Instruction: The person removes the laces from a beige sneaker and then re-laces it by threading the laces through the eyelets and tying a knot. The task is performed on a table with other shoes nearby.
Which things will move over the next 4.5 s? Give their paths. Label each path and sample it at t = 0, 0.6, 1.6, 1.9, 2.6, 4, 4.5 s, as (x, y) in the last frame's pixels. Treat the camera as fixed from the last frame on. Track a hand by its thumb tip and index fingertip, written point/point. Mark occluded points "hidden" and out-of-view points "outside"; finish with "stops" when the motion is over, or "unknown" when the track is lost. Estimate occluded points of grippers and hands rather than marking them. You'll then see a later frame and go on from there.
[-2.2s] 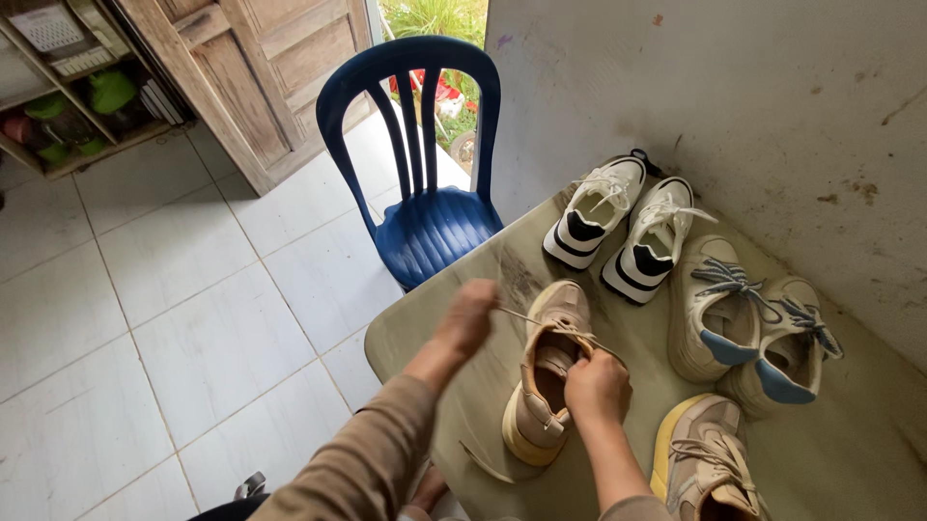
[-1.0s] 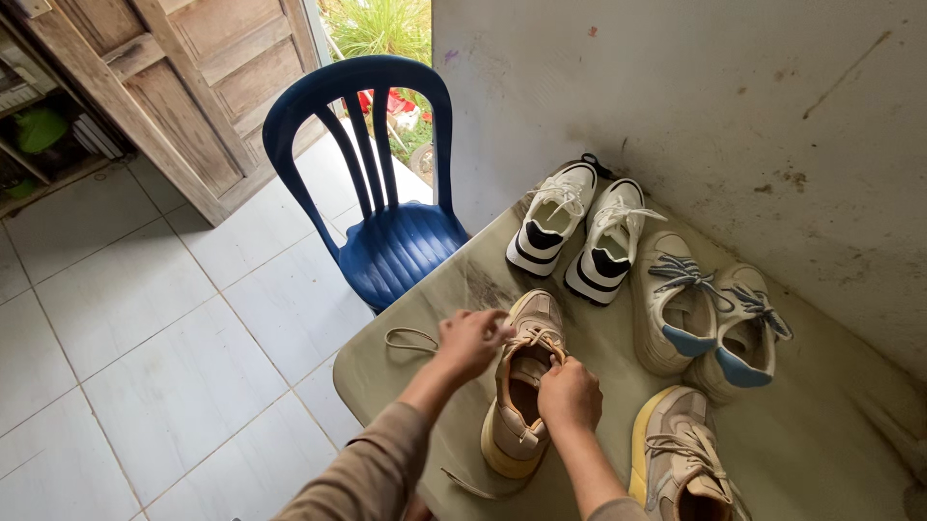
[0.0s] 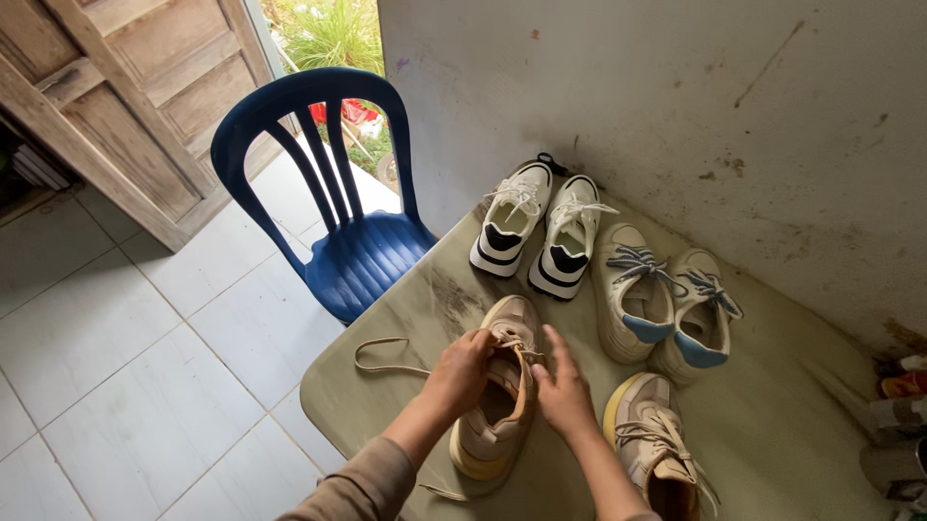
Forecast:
beige sneaker with yellow sole: (495, 388) (493, 380) (454, 364) (474, 367) (462, 373) (467, 382) (470, 381)
beige shoelace: (507, 340) (537, 375) (616, 326) (530, 340) (476, 325) (482, 344) (441, 334)
left hand: (489, 356)/(497, 340) (502, 342)/(502, 333) (599, 337)/(599, 326) (479, 341)/(470, 328) (465, 316)/(465, 330) (443, 318)/(453, 330) (353, 318)/(364, 321)
right hand: (538, 361)/(544, 337) (578, 397)/(580, 421) (729, 211)/(706, 215) (694, 238)/(686, 234) (484, 334)/(486, 334) (492, 369)/(510, 374) (509, 373)/(519, 351)

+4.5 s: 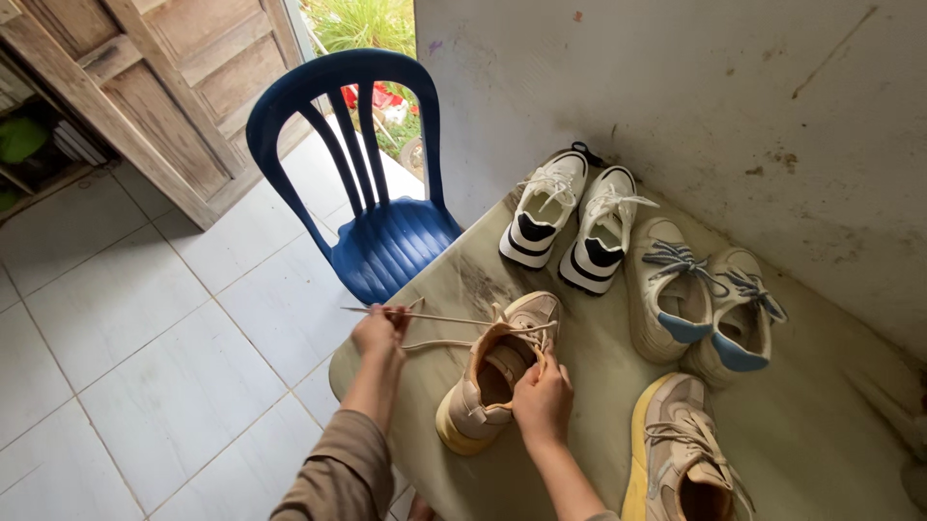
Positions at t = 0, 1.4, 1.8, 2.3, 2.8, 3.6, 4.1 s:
beige sneaker with yellow sole: (498, 372) (510, 375) (517, 372) (498, 385) (487, 374) (493, 364) (493, 364)
beige shoelace: (466, 323) (487, 337) (518, 331) (509, 323) (537, 298) (539, 334) (570, 329)
left hand: (378, 303)/(389, 307) (465, 345)/(456, 342) (506, 343)/(499, 342) (536, 264)/(532, 265) (548, 333)/(526, 308) (531, 373)/(514, 354) (523, 352)/(511, 341)
right hand: (537, 365)/(547, 343) (533, 351)/(541, 334) (551, 340)/(550, 345) (522, 361)/(536, 347) (603, 275)/(587, 277) (597, 290)/(587, 295) (717, 254)/(707, 267)

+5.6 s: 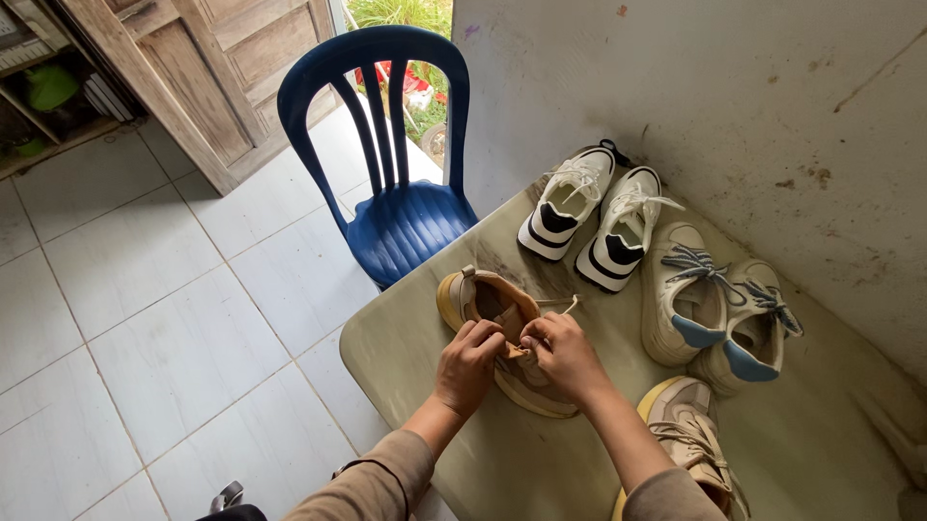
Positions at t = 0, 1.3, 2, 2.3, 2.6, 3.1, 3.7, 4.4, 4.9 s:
beige shoelace: (527, 344) (544, 334) (536, 334) (537, 334) (518, 346) (535, 333) (535, 334) (511, 349) (540, 334)
left hand: (496, 346)/(501, 345) (507, 358)/(502, 352) (523, 353)/(510, 345) (521, 353)/(515, 350) (489, 377)/(482, 370) (522, 351)/(520, 348) (514, 363)/(502, 347) (483, 370)/(471, 365) (512, 350)/(513, 343)
right hand: (526, 339)/(526, 339) (531, 354)/(533, 343) (530, 352)/(530, 341) (532, 351)/(533, 341) (531, 351)/(533, 344) (532, 352)/(533, 343) (530, 351)/(531, 343) (538, 343)/(536, 339) (568, 315)/(562, 320)

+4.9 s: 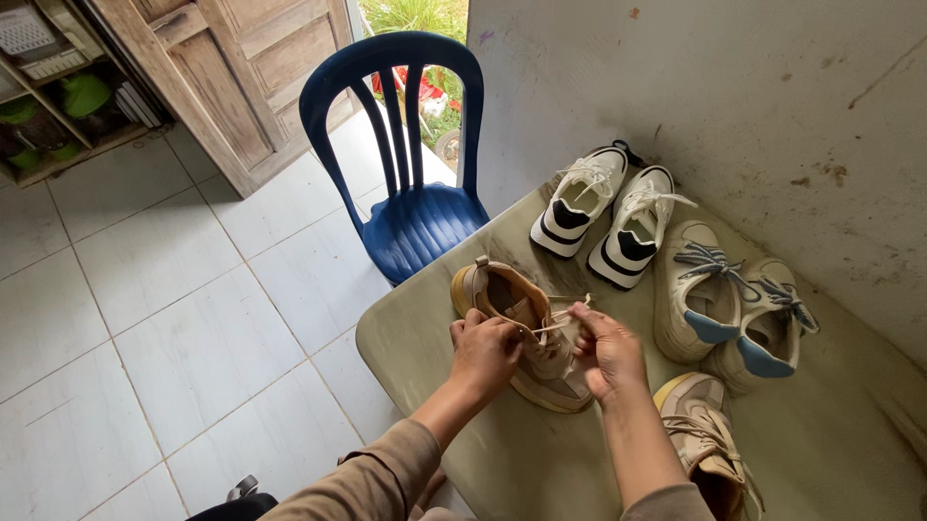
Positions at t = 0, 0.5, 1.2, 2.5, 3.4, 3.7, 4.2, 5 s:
beige sneaker with yellow sole: (521, 334) (528, 341) (521, 343) (525, 345) (528, 344) (529, 343) (537, 339) (545, 343)
beige shoelace: (550, 329) (558, 343) (542, 334) (544, 339) (539, 341) (572, 318) (607, 312) (713, 281)
left hand: (523, 343)/(524, 337) (523, 345)/(530, 337) (497, 354)/(505, 340) (522, 352)/(519, 341) (506, 331)/(491, 318) (558, 322)/(544, 323) (560, 308)/(555, 313) (681, 303)/(683, 293)
right hand: (578, 310)/(572, 315) (586, 331)/(583, 323) (564, 333)/(564, 326) (559, 338)/(554, 340) (564, 334)/(566, 321) (624, 286)/(616, 289) (695, 263)/(683, 270) (812, 211)/(795, 208)

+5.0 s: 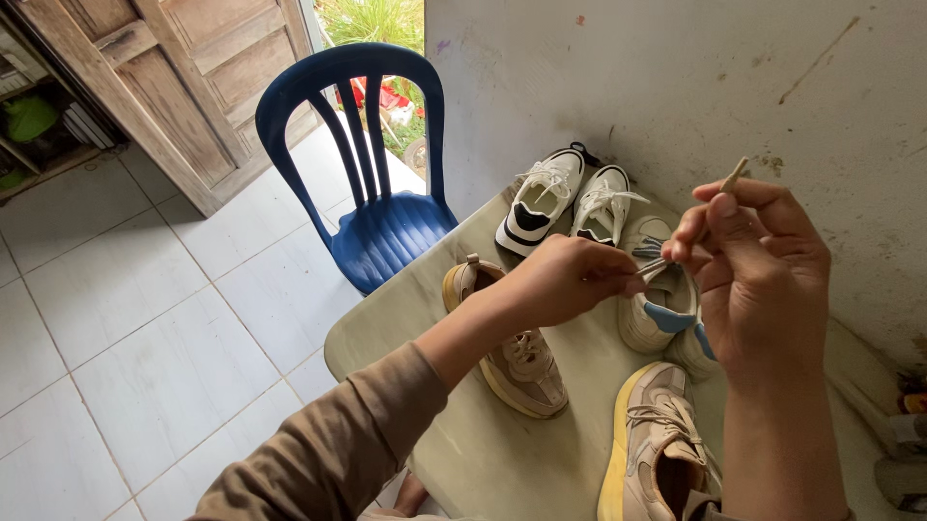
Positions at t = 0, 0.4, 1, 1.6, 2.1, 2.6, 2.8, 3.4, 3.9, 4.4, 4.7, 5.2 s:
beige sneaker with yellow sole: (505, 339) (501, 336) (493, 337) (494, 335) (496, 335) (497, 335) (497, 334) (494, 334) (490, 329) (488, 326) (493, 327) (486, 322)
beige shoelace: (649, 268) (543, 323) (497, 336) (501, 331) (503, 328) (503, 329) (502, 329) (503, 330) (504, 323) (485, 325) (506, 325) (502, 321)
left hand: (626, 291)/(629, 283) (492, 327)/(496, 308) (490, 333)/(491, 330) (491, 341)/(478, 317) (496, 331)/(489, 330) (495, 326)/(495, 313) (488, 325)/(491, 313) (485, 320)/(487, 314) (490, 317)/(486, 307) (473, 323)/(475, 313) (487, 330)/(475, 312) (492, 327)/(491, 321)
right hand: (721, 198)/(707, 196) (585, 293)/(579, 293) (513, 332)/(504, 326) (516, 328)/(503, 322) (514, 323)/(505, 319) (523, 330)/(500, 314) (528, 328)/(502, 315) (520, 325)/(505, 319) (522, 318)/(508, 313) (501, 327)/(488, 321) (515, 319)/(504, 299) (503, 330)/(507, 319)

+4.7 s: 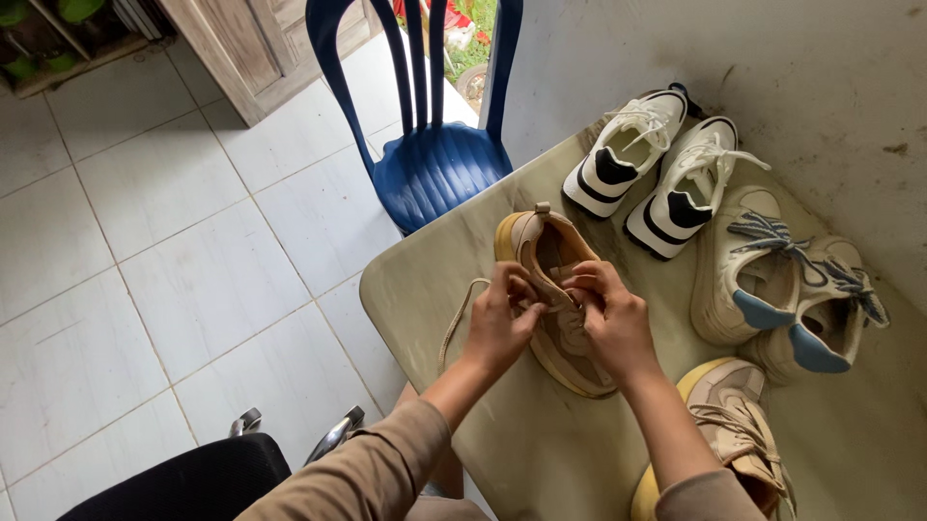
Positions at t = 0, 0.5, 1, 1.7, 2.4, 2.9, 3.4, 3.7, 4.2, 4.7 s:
beige shoelace: (568, 300) (563, 295) (569, 292) (572, 300) (550, 306) (564, 305) (567, 302) (572, 298) (554, 308) (566, 303)
left hand: (544, 302)/(533, 280) (551, 299)/(549, 292) (556, 304)/(554, 299) (553, 312)/(537, 307) (523, 316)/(508, 312) (547, 314)/(535, 310) (536, 322)/(516, 312) (563, 304)/(554, 300) (519, 328)/(500, 326) (560, 310)/(557, 306)
right hand: (580, 294)/(570, 269) (565, 306)/(571, 294) (573, 306)/(574, 294) (575, 310)/(580, 302) stops

